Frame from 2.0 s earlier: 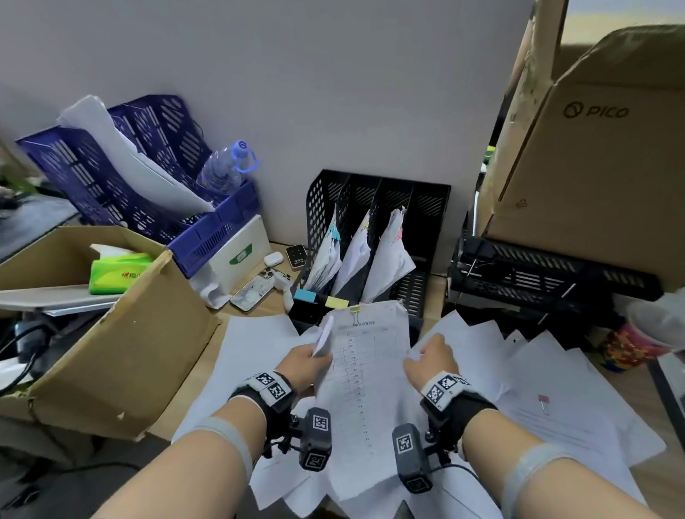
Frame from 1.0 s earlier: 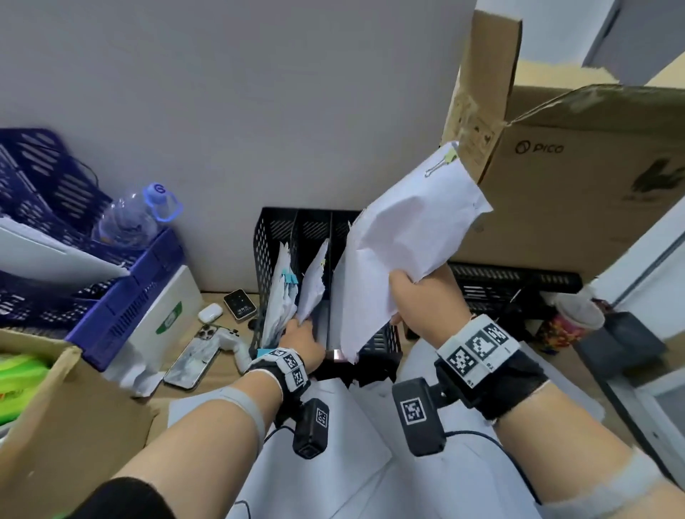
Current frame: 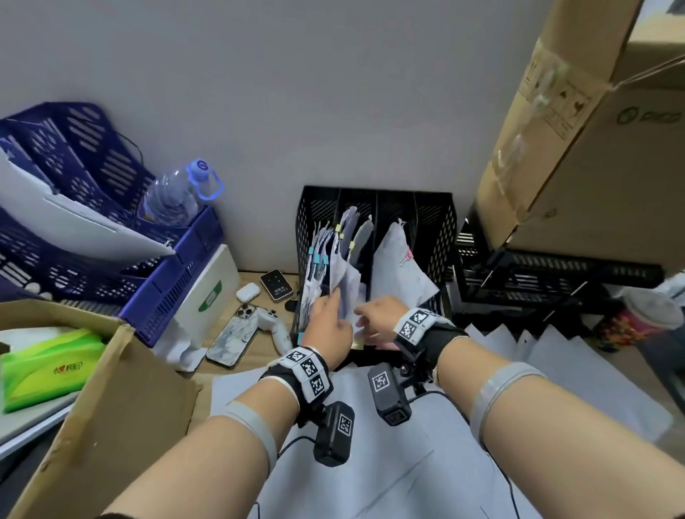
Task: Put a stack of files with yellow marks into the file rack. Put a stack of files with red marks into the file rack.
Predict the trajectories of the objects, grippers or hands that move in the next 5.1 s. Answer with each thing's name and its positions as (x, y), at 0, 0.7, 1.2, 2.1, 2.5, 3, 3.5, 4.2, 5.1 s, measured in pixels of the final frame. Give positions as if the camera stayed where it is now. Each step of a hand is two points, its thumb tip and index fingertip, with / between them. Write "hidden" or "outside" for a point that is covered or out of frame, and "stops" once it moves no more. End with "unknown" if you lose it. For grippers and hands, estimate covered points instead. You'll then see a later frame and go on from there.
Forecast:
paper stack with red clip: (654, 473) (654, 473) (672, 510) (546, 492) (483, 463) (506, 356) (490, 310) (411, 244) (405, 275)
left hand: (343, 323)/(343, 287) (525, 448)/(526, 443) (570, 473)/(541, 450) (454, 457)/(433, 448) (413, 437)/(407, 430) (483, 389)/(477, 374) (412, 335)/(403, 317) (385, 319)/(385, 284) (304, 458)/(280, 421)
right hand: (355, 310)/(354, 319) (608, 471)/(597, 471) outside/(684, 493) (542, 433)/(544, 443) (498, 410)/(512, 396) (473, 364)/(470, 364) (502, 308)/(497, 313) (414, 270)/(412, 271) (411, 469)/(426, 474)

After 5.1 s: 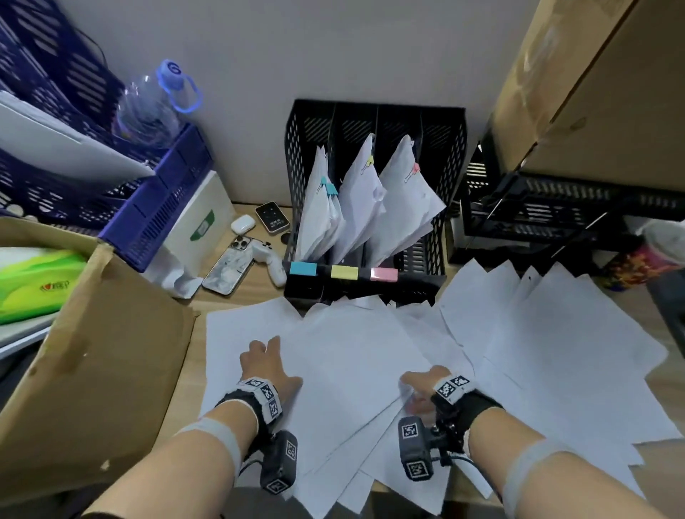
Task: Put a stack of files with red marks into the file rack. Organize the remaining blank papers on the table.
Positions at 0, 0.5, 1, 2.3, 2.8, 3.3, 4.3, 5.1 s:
stack of blank white papers: (342, 385) (327, 387) (290, 399) (247, 278) (283, 307) (385, 331) (359, 421) (365, 408)
left hand: (298, 378)/(275, 346) (292, 370)/(267, 347) (238, 375)/(211, 366) (206, 287)/(204, 277) (265, 314)/(251, 303) (335, 306)/(330, 307) (317, 401)/(302, 382) (343, 369)/(345, 355)
right hand: (399, 390)/(413, 395) (374, 376)/(376, 376) (328, 358)/(330, 348) (313, 288)/(322, 255) (329, 321)/(326, 296) (427, 337)/(423, 318) (393, 437)/(396, 426) (403, 442)/(399, 449)

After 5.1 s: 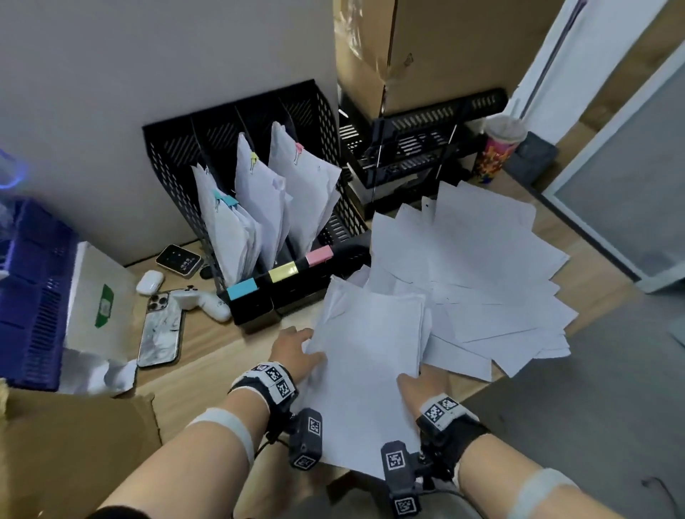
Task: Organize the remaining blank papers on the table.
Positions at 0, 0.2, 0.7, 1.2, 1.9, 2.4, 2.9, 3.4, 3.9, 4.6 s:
stack of blank white papers: (364, 375) (370, 382) (335, 393) (253, 347) (283, 351) (291, 391) (308, 417) (299, 359) stops
left hand: (328, 355)/(323, 343) (338, 354)/(322, 327) (290, 373)/(291, 364) (211, 394)/(204, 385) (254, 368)/(227, 351) (245, 395)/(246, 376) (304, 338)/(296, 321) (441, 293)/(429, 272) (451, 286)/(456, 287) (459, 286)/(458, 286)
right hand: (407, 380)/(407, 388) (408, 384)/(406, 385) (385, 391)/(387, 380) (309, 351)/(308, 315) (333, 350)/(323, 313) (338, 377)/(327, 373) (400, 360)/(392, 346) (544, 296)/(540, 286) (524, 267)/(531, 276) (538, 275)/(550, 261)

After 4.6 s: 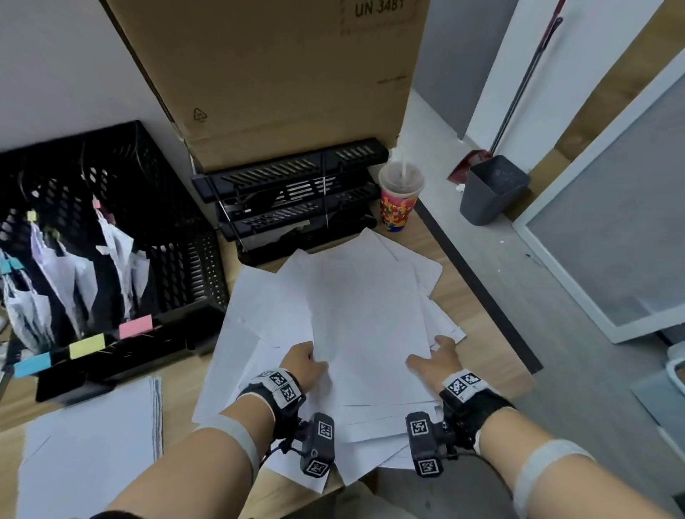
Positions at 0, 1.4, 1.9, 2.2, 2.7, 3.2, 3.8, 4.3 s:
stack of blank white papers: (364, 342) (360, 356) (352, 337) (356, 244) (367, 305) (366, 353) (384, 356) (372, 350)
left hand: (322, 364)/(317, 366) (302, 384)/(311, 381) (306, 351)/(316, 327) (307, 288)/(303, 257) (307, 307)/(305, 295) (311, 364)/(309, 345) (297, 337)/(268, 340) (292, 332)/(290, 338)
right hand: (410, 361)/(438, 339) (422, 342)/(418, 322) (392, 343)/(413, 318) (405, 276)/(403, 269) (414, 311)/(408, 302) (410, 365)/(419, 346) (434, 369)/(423, 356) (415, 361)/(406, 351)

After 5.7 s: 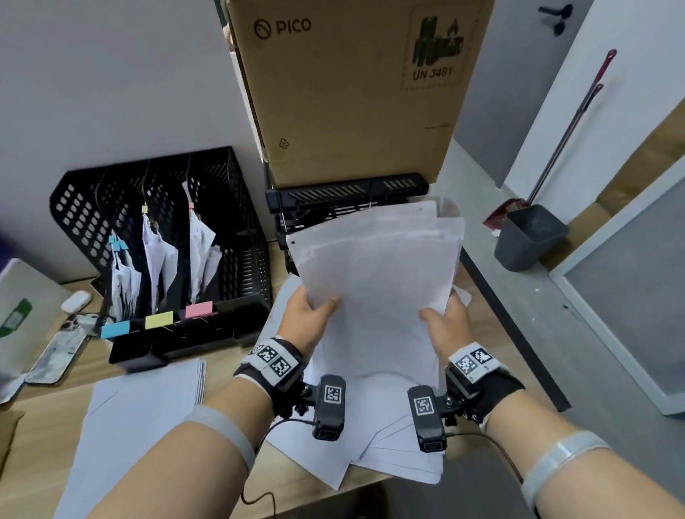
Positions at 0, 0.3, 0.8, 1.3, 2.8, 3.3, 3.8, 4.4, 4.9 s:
stack of blank white papers: (377, 291) (389, 296) (425, 300) (409, 363) (402, 383) (376, 409) (341, 365) (371, 327) (402, 365)
left hand: (338, 297)/(335, 279) (356, 281)/(341, 263) (365, 293)/(359, 273) (349, 366)/(350, 349) (314, 355)/(309, 352) (347, 373)/(328, 358) (310, 345)/(307, 336) (346, 327)/(335, 302) (347, 354)/(332, 347)
right hand: (424, 313)/(423, 290) (437, 320)/(439, 294) (453, 331)/(448, 333) (450, 391)/(466, 391) (461, 405)/(462, 406) (437, 424)/(429, 432) (403, 398)/(431, 382) (416, 357)/(419, 330) (456, 347)/(452, 351)

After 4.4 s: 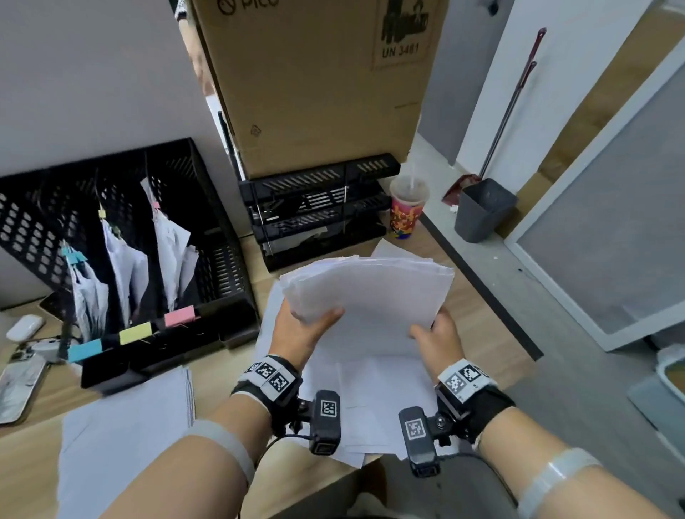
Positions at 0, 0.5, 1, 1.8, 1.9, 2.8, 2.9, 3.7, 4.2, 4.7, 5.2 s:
stack of blank white papers: (366, 308) (396, 342) (397, 355) (383, 286) (383, 253) (338, 331) (329, 357) (395, 350) (402, 338) (399, 340) (389, 347)
left hand: (343, 311)/(328, 288) (341, 339)/(324, 334) (355, 357)/(348, 361) (344, 310)/(344, 297) (345, 286)/(340, 270) (301, 328)/(301, 324) (293, 348)/(293, 344) (322, 344)/(316, 335) (324, 354)/(328, 338) (347, 351)/(349, 340) (348, 351)/(347, 342)
right hand: (412, 331)/(411, 305) (444, 317)/(440, 321) (446, 339)/(442, 331) (425, 295)/(424, 284) (427, 272)/(423, 266) (371, 339)/(366, 339) (361, 357)/(365, 366) (433, 359)/(430, 362) (443, 347)/(448, 335) (441, 350)/(430, 339) (425, 355)/(434, 331)

